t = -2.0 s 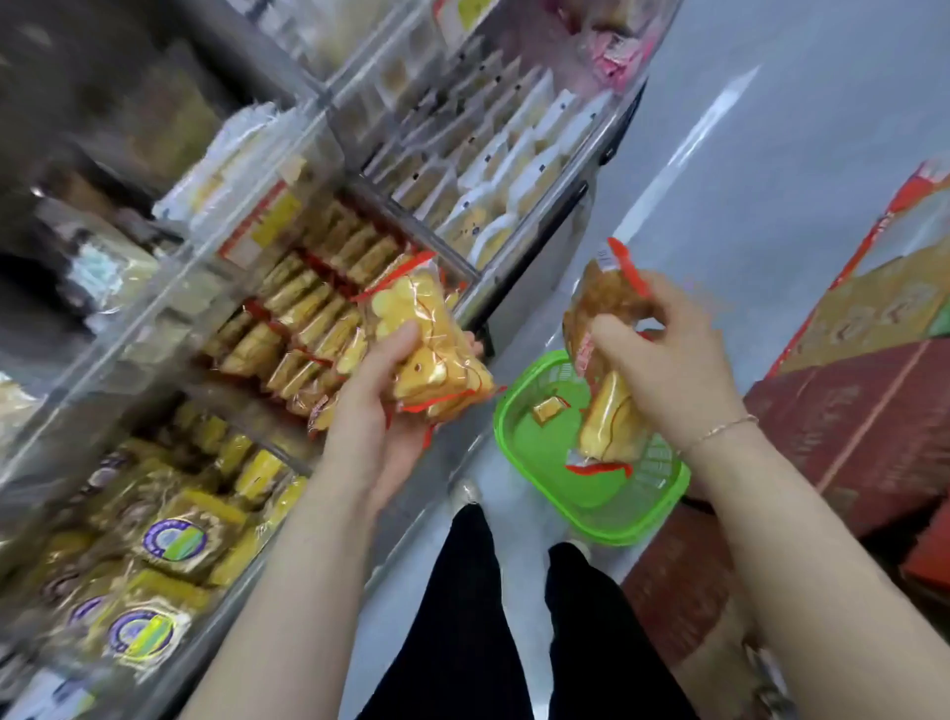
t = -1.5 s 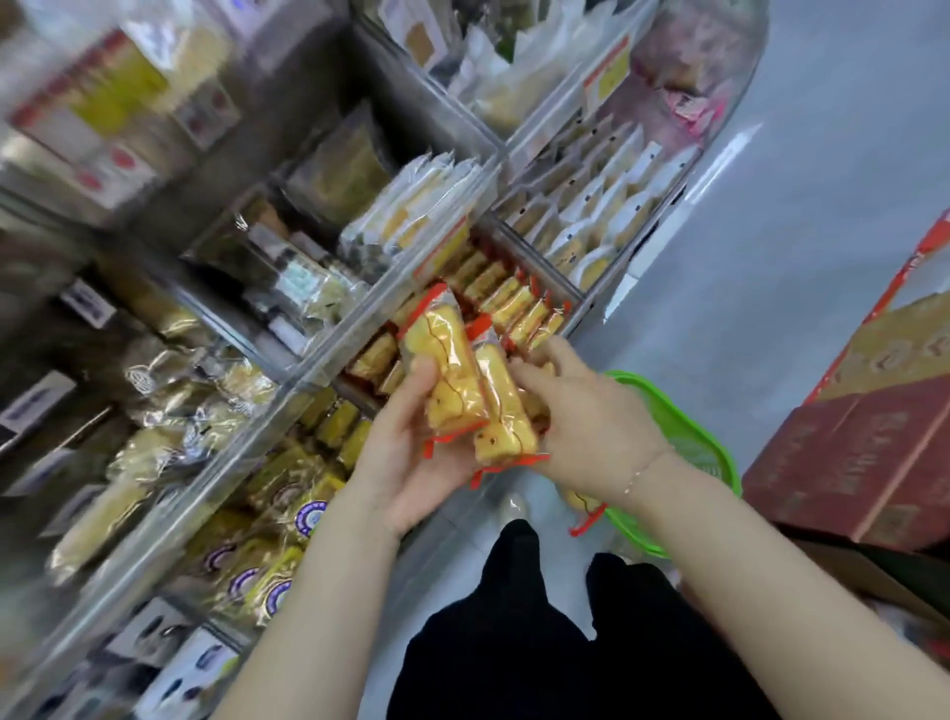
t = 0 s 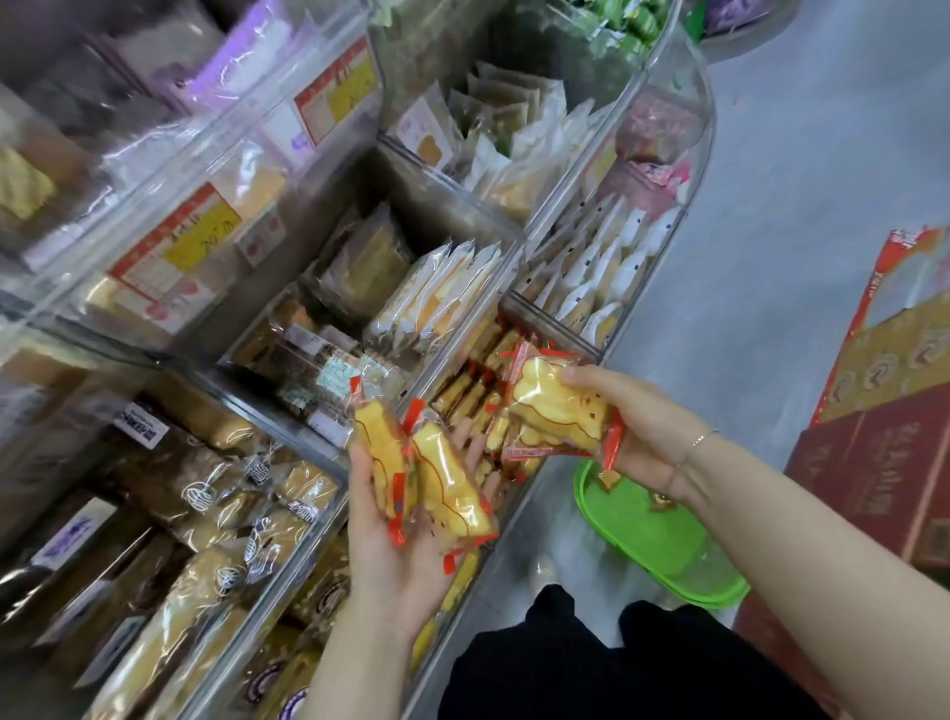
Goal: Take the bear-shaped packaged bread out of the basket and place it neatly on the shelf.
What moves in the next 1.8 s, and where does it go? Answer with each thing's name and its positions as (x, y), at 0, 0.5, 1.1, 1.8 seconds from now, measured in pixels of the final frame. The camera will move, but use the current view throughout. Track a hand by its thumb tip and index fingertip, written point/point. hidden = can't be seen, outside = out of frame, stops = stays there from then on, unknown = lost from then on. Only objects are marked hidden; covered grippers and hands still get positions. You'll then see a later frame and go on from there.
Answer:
bear-shaped bread in red-edged wrapper: (382, 457) (425, 524) (433, 555) (452, 589)
bear-shaped bread in red-edged wrapper: (450, 482) (456, 558) (464, 541) (472, 522)
bunch of wrapped bear-shaped breads: (561, 404) (576, 449) (527, 461) (554, 469)
left hand: (381, 445)/(455, 420) (433, 492)/(448, 498) (436, 524)/(405, 516) (428, 471)/(459, 481)
right hand: (553, 381)/(540, 382) (568, 425)/(582, 431) (521, 441)/(495, 443) (529, 488)/(522, 458)

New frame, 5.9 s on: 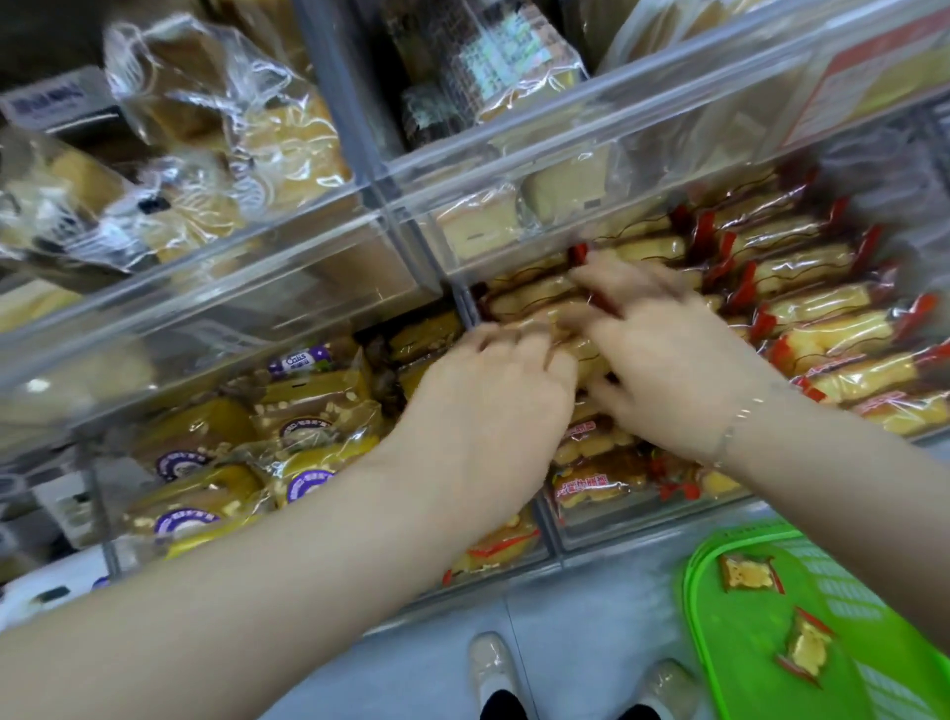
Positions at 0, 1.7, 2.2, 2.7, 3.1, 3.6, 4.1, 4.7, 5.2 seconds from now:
bear-shaped bread in red-edged wrapper: (494, 545) (463, 478) (511, 449) (576, 410) (649, 426) (599, 430) (559, 411) (557, 425) (581, 420)
bunch of wrapped bear-shaped breads: (582, 349) (592, 378) (558, 383) hidden hidden hidden hidden hidden hidden
left hand: (544, 402)/(556, 356) (483, 542)/(466, 402) unknown
right hand: (593, 373)/(566, 318) (609, 399)/(591, 337) (634, 409)/(602, 363) (608, 313)/(577, 349) (729, 444)/(689, 373) (635, 421)/(603, 384) (599, 467)/(581, 384) (611, 410)/(593, 396) (604, 422)/(620, 439)

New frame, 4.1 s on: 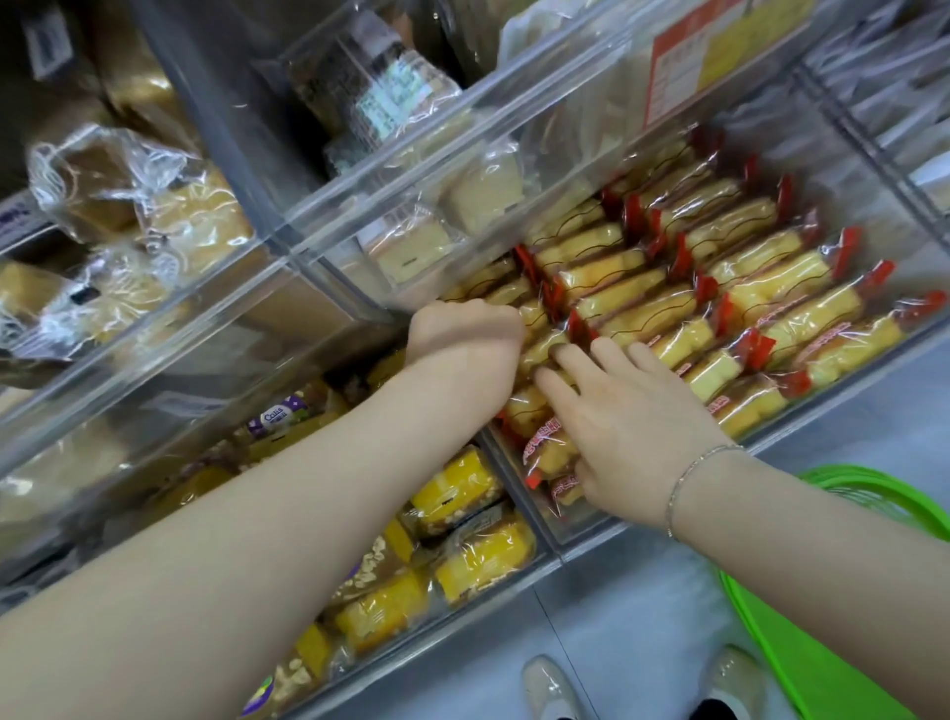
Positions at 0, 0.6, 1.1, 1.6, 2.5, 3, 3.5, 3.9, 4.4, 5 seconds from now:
bear-shaped bread in red-edged wrapper: (534, 411) (532, 425) (556, 415) (569, 418) (631, 442) (631, 442) (631, 442) (631, 442) (631, 442) hidden
bear-shaped bread in red-edged wrapper: (789, 538) (789, 538) (789, 538) (789, 538) (789, 538) (789, 538) (803, 556) outside outside (763, 708)
bear-shaped bread in red-edged wrapper: (862, 601) (862, 601) (862, 601) (862, 601) (862, 601) (862, 601) (839, 607) outside hidden hidden
left hand: (493, 360)/(492, 356) (495, 360)/(496, 299) (561, 421)/(532, 308) (566, 384)/(532, 306) outside (793, 562)/(796, 549) (812, 570)/(792, 564) outside outside outside/(751, 525)
right hand: (581, 456)/(548, 381) (577, 398)/(556, 389) (573, 412)/(590, 425) (560, 411)/(549, 406) outside (896, 654)/(908, 658) (833, 598)/(839, 610) outside unknown

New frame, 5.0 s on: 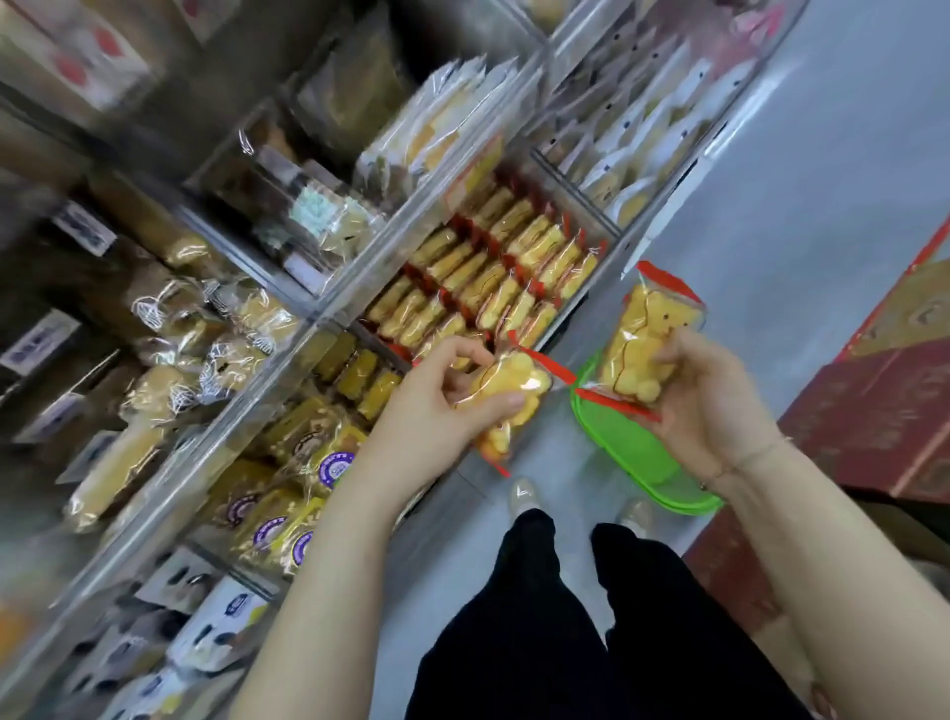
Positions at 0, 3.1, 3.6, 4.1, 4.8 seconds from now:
bear-shaped bread in red-edged wrapper: (508, 398) (473, 368) stops
bear-shaped bread in red-edged wrapper: (647, 344) (481, 382) (488, 381) stops
right hand: (638, 360)/(645, 344) (463, 394)/(441, 365) (495, 360)/(490, 350) (487, 346)/(475, 338) (482, 341)/(472, 336)

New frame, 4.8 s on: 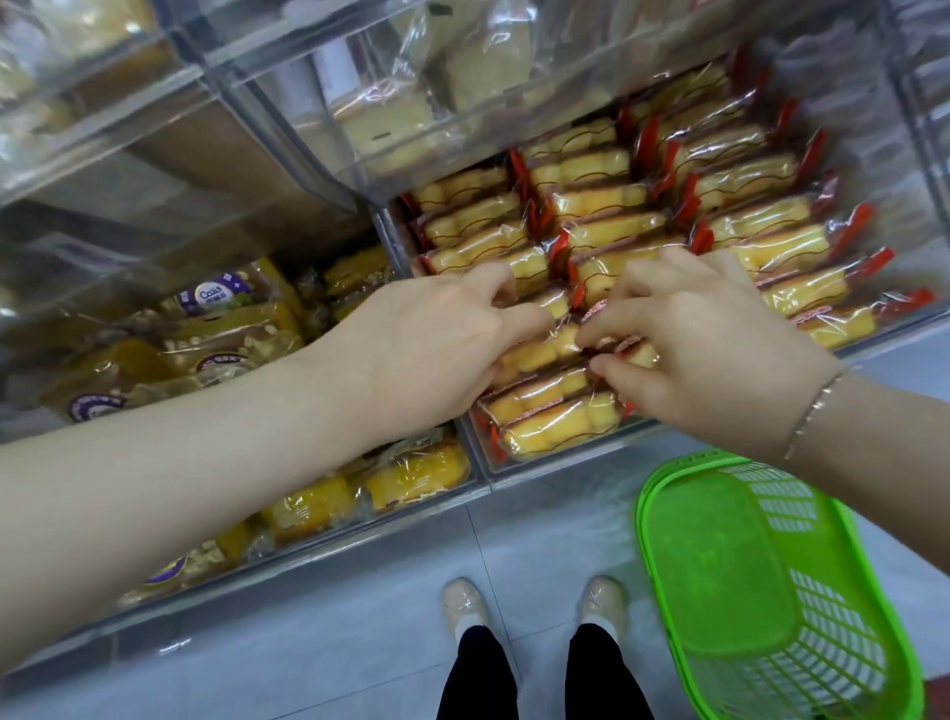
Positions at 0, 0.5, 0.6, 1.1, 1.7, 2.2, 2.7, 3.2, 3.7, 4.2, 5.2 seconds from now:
left hand: (515, 360)/(549, 309) (529, 376)/(505, 374) (518, 373)/(495, 374) (500, 403)/(494, 382) (600, 293)/(605, 258) (628, 277)/(604, 266) (578, 220)/(565, 224) (554, 187)/(542, 193) (543, 209)/(532, 207) (575, 193)/(583, 144) (757, 325)/(679, 203)
right hand: (586, 356)/(571, 340) (572, 427)/(575, 425) (571, 417)/(574, 421) (658, 351)/(636, 306) (670, 288)/(666, 291) (674, 270)/(664, 277) (677, 217)/(682, 200) (669, 167)/(658, 153) (657, 158)/(648, 159) (641, 153)/(630, 105) (778, 304)/(744, 231)

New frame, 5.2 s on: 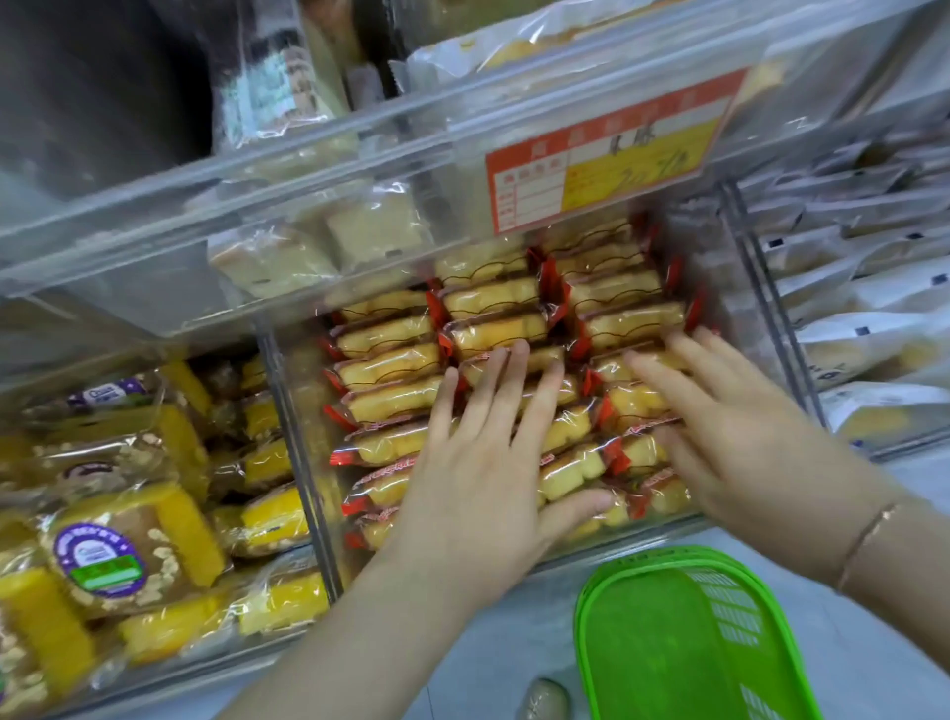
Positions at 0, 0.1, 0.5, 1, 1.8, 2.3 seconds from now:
left hand: (620, 484)/(562, 349) (609, 486)/(561, 347) (544, 475)/(506, 365) (454, 542)/(472, 501) (443, 488)/(438, 433) (464, 452)/(480, 437)
right hand: (665, 446)/(636, 371) (668, 469)/(637, 385) (696, 470)/(666, 384) (643, 478)/(626, 474) (570, 492)/(584, 487) (614, 431)/(605, 436)

